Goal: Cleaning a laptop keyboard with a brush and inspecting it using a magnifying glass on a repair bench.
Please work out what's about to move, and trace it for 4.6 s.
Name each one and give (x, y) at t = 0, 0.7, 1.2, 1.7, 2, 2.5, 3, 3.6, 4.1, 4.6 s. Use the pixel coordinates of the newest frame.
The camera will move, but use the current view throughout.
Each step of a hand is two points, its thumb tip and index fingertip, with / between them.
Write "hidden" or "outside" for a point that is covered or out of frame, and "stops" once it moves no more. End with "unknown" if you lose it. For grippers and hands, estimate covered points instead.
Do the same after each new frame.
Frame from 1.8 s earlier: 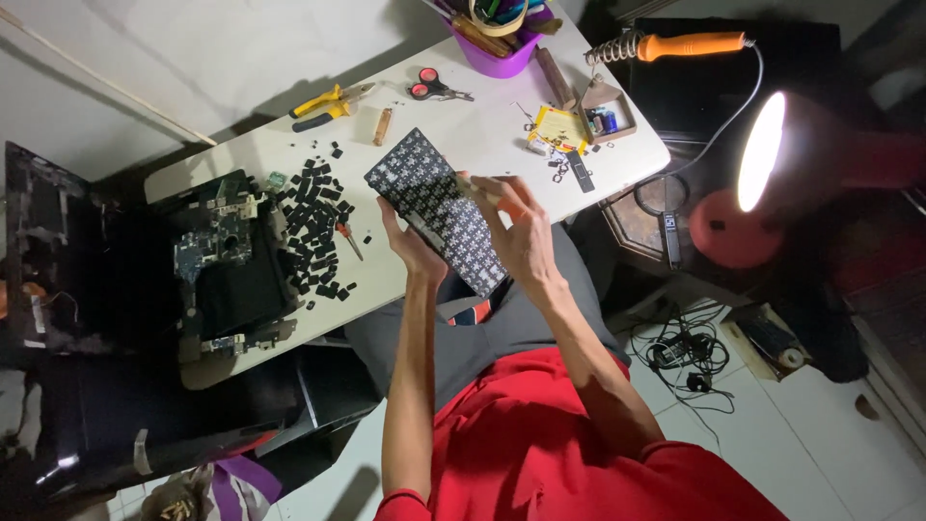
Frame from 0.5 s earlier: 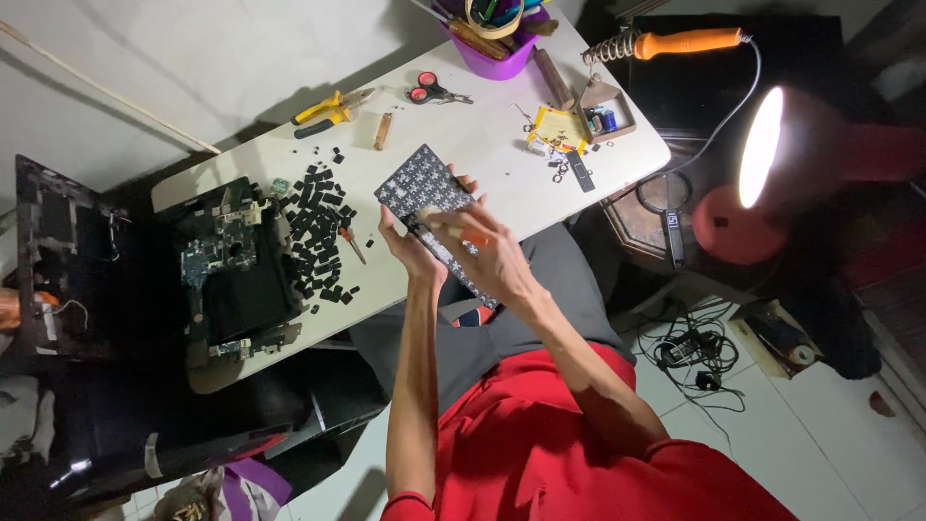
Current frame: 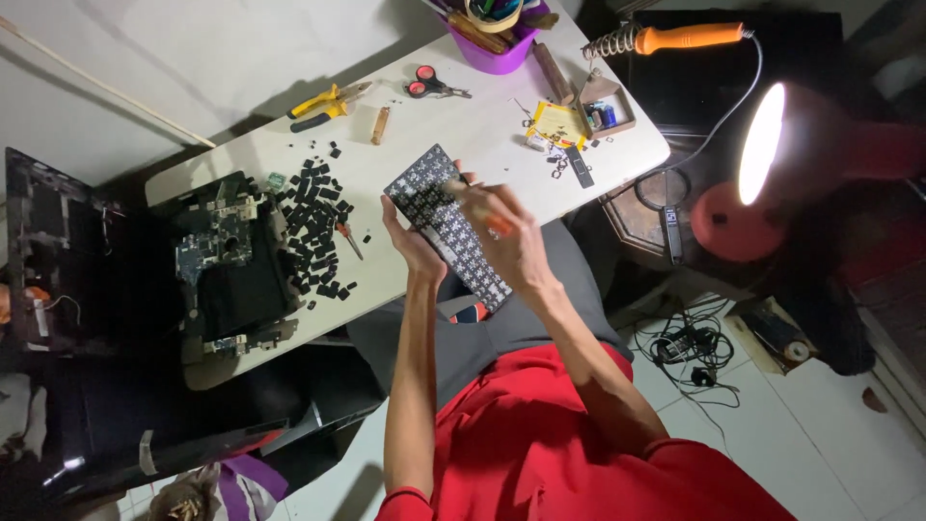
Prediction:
black laptop keyboard without keycaps: (456, 227) (458, 236) (464, 237) stops
wooden paintbrush with orange tip: (479, 210) (448, 224) (435, 222) (445, 216) (478, 189) (465, 197) (454, 202) (456, 210) (446, 221) (506, 179)
left hand: (374, 200)/(419, 183) (381, 210)/(417, 152) (370, 214)/(404, 196) (391, 186)/(432, 165) (399, 202)/(430, 159) (397, 204)/(425, 164) (395, 191)/(425, 165) (393, 204)/(413, 186) (396, 207)/(434, 161) (394, 190)/(420, 157)
right hand: (459, 210)/(452, 192) (432, 230)/(424, 223) (425, 231)/(412, 220) (432, 225)/(423, 219) (467, 189)/(455, 181) (448, 200)/(438, 189) (430, 208)/(421, 194) (445, 217)/(435, 214) (430, 228)/(422, 221) (495, 177)/(485, 162)

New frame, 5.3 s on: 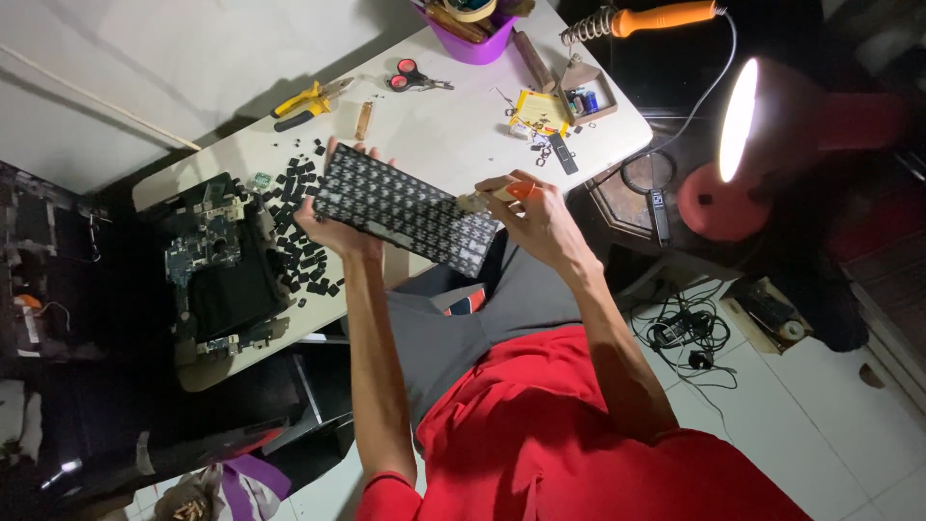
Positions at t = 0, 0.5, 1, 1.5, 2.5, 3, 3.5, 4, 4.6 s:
black laptop keyboard without keycaps: (405, 210) (375, 216) (377, 202) (315, 215) (383, 223) (410, 230) (414, 242) (419, 233) (428, 223)
wooden paintbrush with orange tip: (499, 195) (525, 172) (502, 188) (536, 162) (496, 180) (496, 154) (493, 142) (475, 146) (490, 141)
left hand: (306, 199)/(327, 143) (271, 228)/(275, 175) (271, 238)/(284, 186) (217, 255)/(222, 212) (319, 260)/(313, 229) (371, 275)/(382, 246) (386, 291)/(410, 286) (405, 284)/(420, 282) (403, 268)/(419, 278)
right hand: (486, 200)/(483, 196) (511, 184)/(501, 185) (464, 192)/(472, 205) (514, 161)/(511, 170) (482, 185)/(480, 203) (491, 171)/(488, 154) (490, 148)/(499, 141) (472, 155)/(463, 137) (482, 177)/(478, 165)

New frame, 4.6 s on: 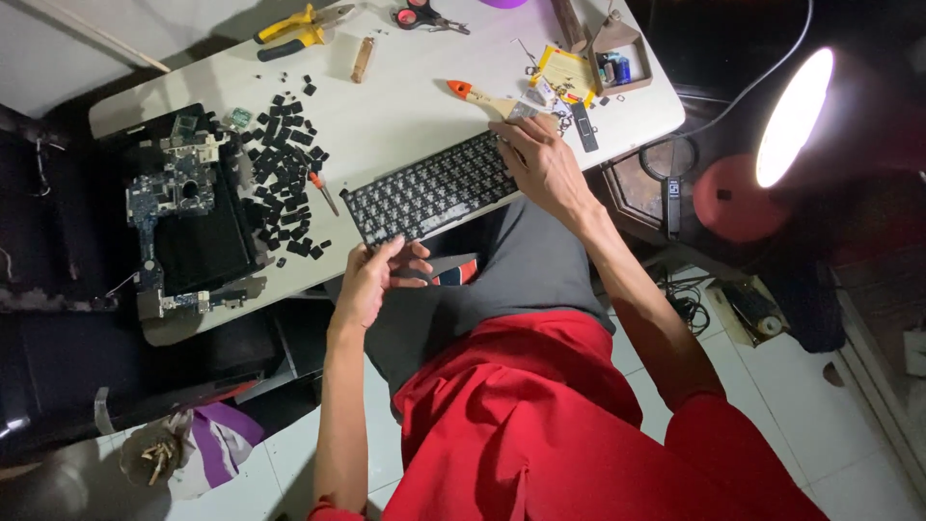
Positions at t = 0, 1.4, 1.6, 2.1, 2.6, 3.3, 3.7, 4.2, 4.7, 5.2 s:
black laptop keyboard without keycaps: (431, 191) (438, 181) (438, 181) (438, 181) (442, 181) stops
left hand: (400, 238)/(416, 250) (457, 203)/(452, 150) (458, 203)/(453, 148) (476, 199)/(474, 138) (504, 212)/(483, 123) (501, 209)/(504, 134) (498, 207)/(506, 136) (500, 207)/(506, 136) (515, 203)/(503, 128) (515, 131)/(515, 135)
right hand: (497, 146)/(493, 131) (491, 183)/(469, 144) (494, 183)/(471, 144) (491, 178)/(478, 134) (520, 152)/(525, 130) (528, 134)/(525, 136) (533, 134)/(527, 138) (526, 138)/(523, 138) stops

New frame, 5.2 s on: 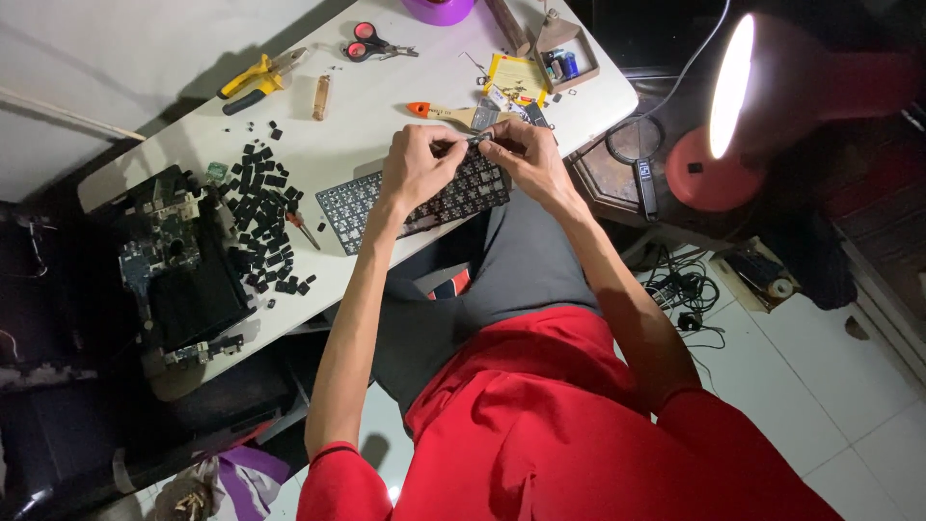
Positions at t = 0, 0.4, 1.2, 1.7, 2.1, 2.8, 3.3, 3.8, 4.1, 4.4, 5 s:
black laptop keyboard without keycaps: (415, 197) (417, 198) (419, 201) (421, 202) (423, 205) (423, 202) (428, 195) (431, 193) (430, 195) (428, 196) (427, 182)
left hand: (472, 142)/(473, 145) (466, 143)/(470, 144) (449, 159)/(454, 160) (445, 162)/(450, 155) (445, 166)/(452, 159) (414, 183)/(410, 187) (389, 183)/(377, 198) (354, 191)/(360, 208) (344, 191)/(355, 198) (345, 192)/(348, 190) (355, 216)/(354, 203)
right hand: (480, 146)/(483, 144) (477, 149)/(480, 145) (470, 153)/(477, 156) (473, 152)/(472, 142) (464, 160)/(463, 141) (471, 155)/(473, 130) (475, 149)/(479, 128) (481, 143)/(485, 123) (479, 147)/(483, 127) (476, 147)/(481, 128) (487, 140)/(490, 121)

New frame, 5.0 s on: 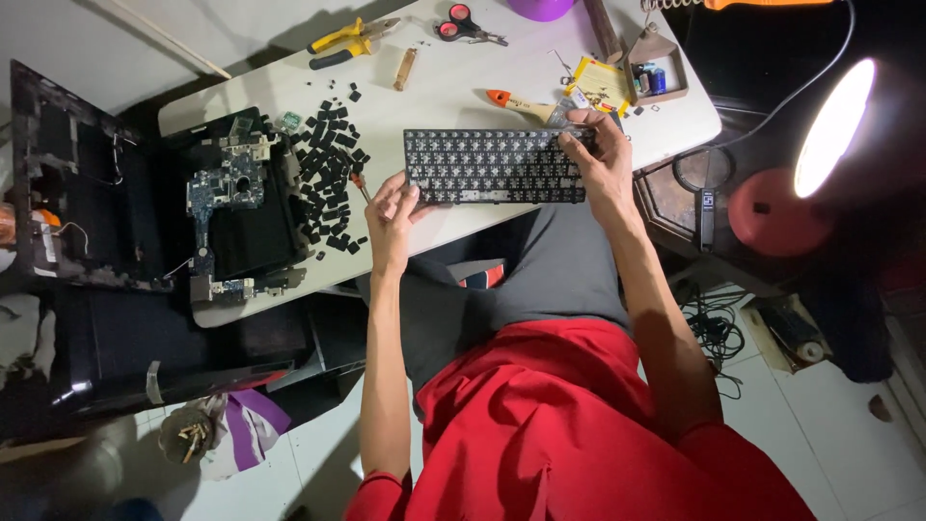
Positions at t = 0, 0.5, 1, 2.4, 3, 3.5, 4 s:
black laptop keyboard without keycaps: (495, 166) (488, 158) (467, 153) (453, 157) (455, 164) (460, 179) (461, 190)
left hand: (418, 185)/(419, 173) (410, 177)/(410, 168) (410, 180)/(397, 178) (412, 186)/(399, 188) (396, 209)/(381, 195) (414, 232)/(373, 207) (432, 239)/(395, 211)
right hand: (563, 137)/(570, 118) (556, 132)/(563, 119) (539, 147)/(556, 118) (530, 158)/(548, 107) (529, 160)/(545, 125) (529, 174)/(541, 141) (530, 176)/(538, 147)

